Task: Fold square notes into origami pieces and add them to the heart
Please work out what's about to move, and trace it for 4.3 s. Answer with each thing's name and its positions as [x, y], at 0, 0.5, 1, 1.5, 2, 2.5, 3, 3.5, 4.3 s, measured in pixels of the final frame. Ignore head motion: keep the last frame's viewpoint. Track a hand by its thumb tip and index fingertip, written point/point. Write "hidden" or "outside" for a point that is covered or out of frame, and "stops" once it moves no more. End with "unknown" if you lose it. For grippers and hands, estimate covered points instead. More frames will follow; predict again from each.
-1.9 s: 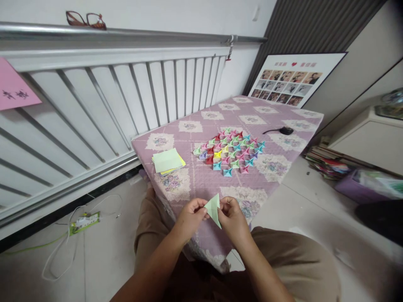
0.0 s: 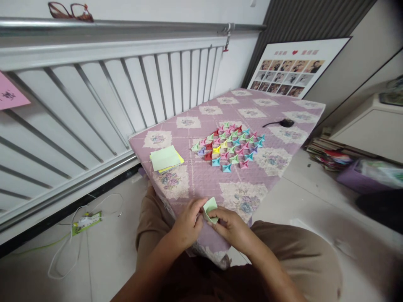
left hand: [200, 217]/[208, 198] [205, 214]/[204, 217] [205, 213]/[204, 201] [209, 216]/[212, 213] [208, 220]/[212, 219] [202, 217]/[200, 201] [204, 206]/[204, 205] [203, 206]/[204, 204] [202, 207]/[202, 209]
right hand: [209, 221]/[206, 222] [211, 216]/[209, 221] [209, 210]/[209, 203] [210, 207]/[211, 214] [212, 202]/[213, 209] [210, 200]/[211, 206] [210, 199]/[209, 201] [213, 207]/[212, 203] [213, 209]/[213, 213]

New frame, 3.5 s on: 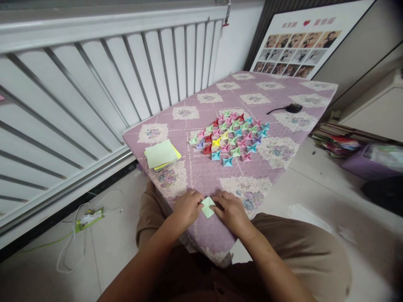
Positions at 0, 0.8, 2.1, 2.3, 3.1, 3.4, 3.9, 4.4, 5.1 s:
light green folded paper note: [208, 206] [207, 207] [207, 205] [207, 205] [208, 206] [208, 207] [211, 210] [206, 215] [205, 213]
left hand: [202, 204]/[204, 202] [201, 205]/[202, 207] [200, 218]/[204, 213] [204, 212]/[200, 213] [202, 207]/[202, 202] [203, 207]/[204, 202] [204, 209]/[204, 209] [201, 219]/[201, 220] [200, 215]/[196, 218]
right hand: [213, 205]/[211, 200] [213, 208]/[213, 212] [211, 216]/[209, 216] [210, 211]/[213, 213] [211, 209]/[211, 199] [211, 211]/[211, 204] [212, 211]/[210, 211] [213, 218]/[209, 219] [211, 212]/[217, 218]

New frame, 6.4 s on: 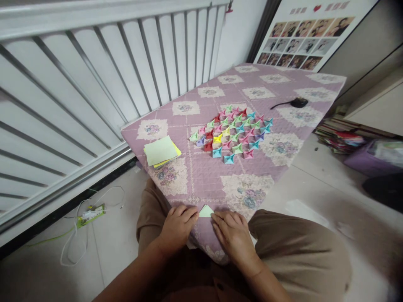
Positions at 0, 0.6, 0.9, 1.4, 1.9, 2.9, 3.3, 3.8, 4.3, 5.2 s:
left hand: [193, 222]/[200, 215] [200, 216]/[203, 210] [200, 214]/[202, 210] [201, 212]/[202, 210] [200, 212]/[204, 210] [202, 212]/[205, 210] [202, 220]/[205, 212] [202, 218]/[206, 212] [203, 212]/[205, 213] [203, 209]/[199, 213]
right hand: [215, 221]/[211, 215] [208, 215]/[207, 210] [208, 214]/[207, 210] [207, 214]/[207, 210] [209, 210]/[208, 210] [211, 213]/[207, 211] [211, 219]/[205, 212] [210, 217]/[207, 210] [209, 214]/[208, 213] [209, 208]/[213, 213]

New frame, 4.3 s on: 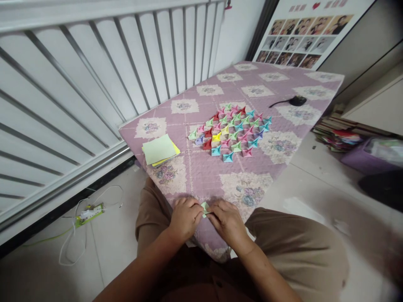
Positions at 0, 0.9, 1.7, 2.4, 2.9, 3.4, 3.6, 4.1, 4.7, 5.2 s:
left hand: [202, 211]/[204, 212] [202, 207]/[198, 211] [201, 205]/[197, 204] [199, 207]/[198, 206] [200, 206]/[199, 206] [200, 210]/[204, 209] stops
right hand: [208, 213]/[207, 211] [208, 206]/[213, 212] [209, 203]/[214, 211] [211, 202]/[213, 200] [210, 203]/[212, 202] [210, 204]/[212, 204] [215, 205]/[216, 201] [214, 207]/[217, 199] [217, 206]/[215, 207] [210, 216]/[205, 206]

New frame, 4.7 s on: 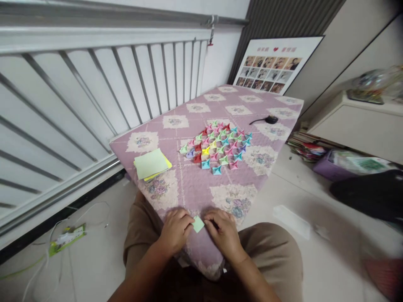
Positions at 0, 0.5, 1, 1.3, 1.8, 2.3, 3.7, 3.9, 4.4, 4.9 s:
left hand: [191, 224]/[195, 224] [191, 229]/[194, 223] [193, 231]/[191, 224] [194, 230]/[190, 224] [192, 228]/[191, 224] [194, 226]/[194, 230] [192, 236]/[198, 227] [193, 239]/[198, 227] [193, 235]/[197, 228] [190, 231]/[195, 222]
right hand: [207, 220]/[205, 221] [201, 230]/[195, 220] [199, 230]/[195, 220] [198, 230]/[195, 219] [198, 229]/[195, 219] [202, 226]/[200, 228] [205, 236]/[198, 226] [200, 245]/[198, 227] [198, 244]/[198, 227] [202, 232]/[199, 224]

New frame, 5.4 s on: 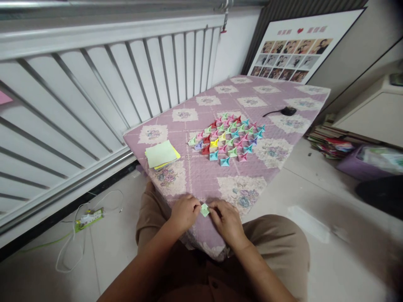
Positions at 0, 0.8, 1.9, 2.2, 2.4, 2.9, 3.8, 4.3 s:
light green folded paper note: [205, 210] [205, 209] [207, 202] [208, 203] [207, 202] [205, 201] [208, 201] [215, 203]
left hand: [199, 206]/[199, 209] [202, 209]/[204, 208] [196, 202]/[198, 204] [199, 203]/[202, 203] [199, 205]/[204, 200] [197, 202]/[202, 200] [198, 203]/[203, 197] [207, 211]/[213, 199]
right hand: [211, 209]/[209, 209] [209, 208]/[209, 211] [216, 203]/[216, 206] [217, 204]/[216, 207] [215, 204]/[212, 204] [211, 203]/[209, 200] [219, 201]/[217, 199] [219, 211]/[218, 210]

